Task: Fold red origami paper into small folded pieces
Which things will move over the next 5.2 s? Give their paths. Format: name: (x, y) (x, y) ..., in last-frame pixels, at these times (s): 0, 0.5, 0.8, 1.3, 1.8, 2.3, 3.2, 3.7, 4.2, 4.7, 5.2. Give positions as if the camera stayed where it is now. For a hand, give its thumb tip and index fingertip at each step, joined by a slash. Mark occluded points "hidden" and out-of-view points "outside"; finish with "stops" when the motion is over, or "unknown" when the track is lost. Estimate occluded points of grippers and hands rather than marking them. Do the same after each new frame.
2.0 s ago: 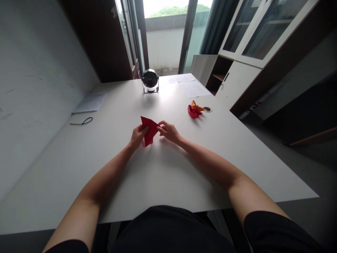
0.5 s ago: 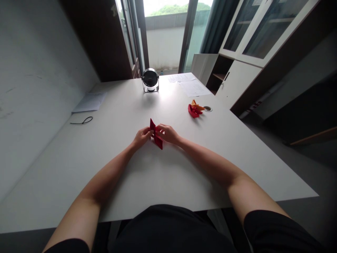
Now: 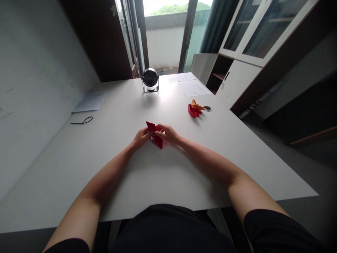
red origami paper: (156, 134) (156, 134) (155, 133) (156, 133) (157, 133) (156, 131) (154, 130) (157, 127) stops
left hand: (154, 132)/(155, 132) (152, 131)/(155, 132) (152, 131)/(154, 132) (153, 131)/(155, 131) (152, 132)/(154, 134) (153, 133)/(153, 124) (148, 132)/(151, 126) (150, 129)/(152, 127) (149, 127)/(151, 128) (148, 126)/(148, 129) (151, 129)/(150, 129)
right hand: (156, 133)/(154, 131) (159, 131)/(158, 131) (161, 128)/(160, 128) (157, 133)/(155, 128) (163, 128)/(159, 125) (164, 127)/(159, 125) (161, 131)/(157, 128) (163, 125)/(162, 125) stops

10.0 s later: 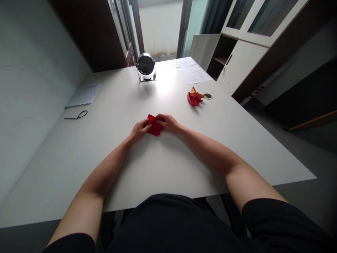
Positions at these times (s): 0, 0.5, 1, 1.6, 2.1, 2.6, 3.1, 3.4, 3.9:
left hand: (151, 126)/(152, 125) (151, 125)/(152, 125) (151, 126)/(152, 126) (151, 126)/(153, 124) (150, 126)/(153, 121) (151, 125)/(152, 117) (151, 124)/(153, 123) stops

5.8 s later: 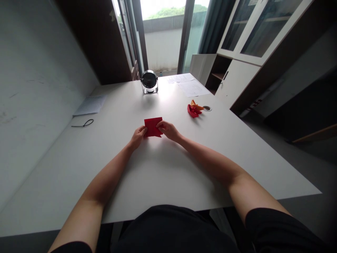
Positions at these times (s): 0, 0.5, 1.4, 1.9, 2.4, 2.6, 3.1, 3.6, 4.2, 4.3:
red origami paper: (153, 127) (153, 128) (154, 126) (157, 129) (153, 135) (153, 136) (151, 137) (155, 138) (156, 134) (155, 132)
left hand: (148, 128)/(150, 129) (147, 128)/(150, 126) (147, 128)/(149, 131) (151, 131)/(152, 129) (149, 132)/(150, 130) (147, 131)/(150, 129) (148, 129)/(149, 129) (151, 131)/(152, 126) (155, 139)/(157, 131) (154, 138)/(156, 133)
right hand: (160, 129)/(157, 128) (160, 128)/(158, 121) (160, 125)/(159, 125) (160, 128)/(157, 126) (157, 132)/(157, 129) (157, 132)/(156, 128) (156, 132)/(157, 130) (158, 128)/(163, 132) stops

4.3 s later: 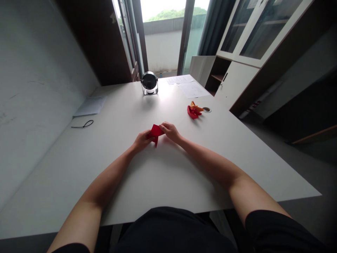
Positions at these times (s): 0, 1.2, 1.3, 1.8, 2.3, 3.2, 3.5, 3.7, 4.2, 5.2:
left hand: (154, 139)/(156, 135) (154, 137)/(153, 126) (154, 138)/(153, 126) (155, 140)/(157, 133) stops
right hand: (160, 125)/(163, 131) (158, 130)/(158, 132) stops

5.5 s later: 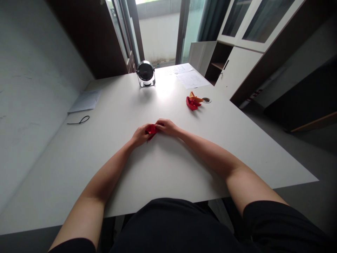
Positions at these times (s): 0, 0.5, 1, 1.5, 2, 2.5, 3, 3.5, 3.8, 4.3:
left hand: (153, 134)/(155, 128) (153, 132)/(152, 128) (150, 127)/(150, 125) (150, 127)/(151, 125) (151, 130)/(150, 119) (151, 128)/(151, 121) (150, 127)/(151, 124) (150, 129)/(149, 120) (151, 131)/(152, 121) (152, 132)/(153, 120)
right hand: (156, 126)/(156, 128) (157, 123)/(157, 126) (157, 124)/(158, 124) (156, 125)/(155, 125) (157, 123)/(158, 124) (156, 125)/(159, 123) (156, 125)/(153, 120) (157, 123)/(158, 121) stops

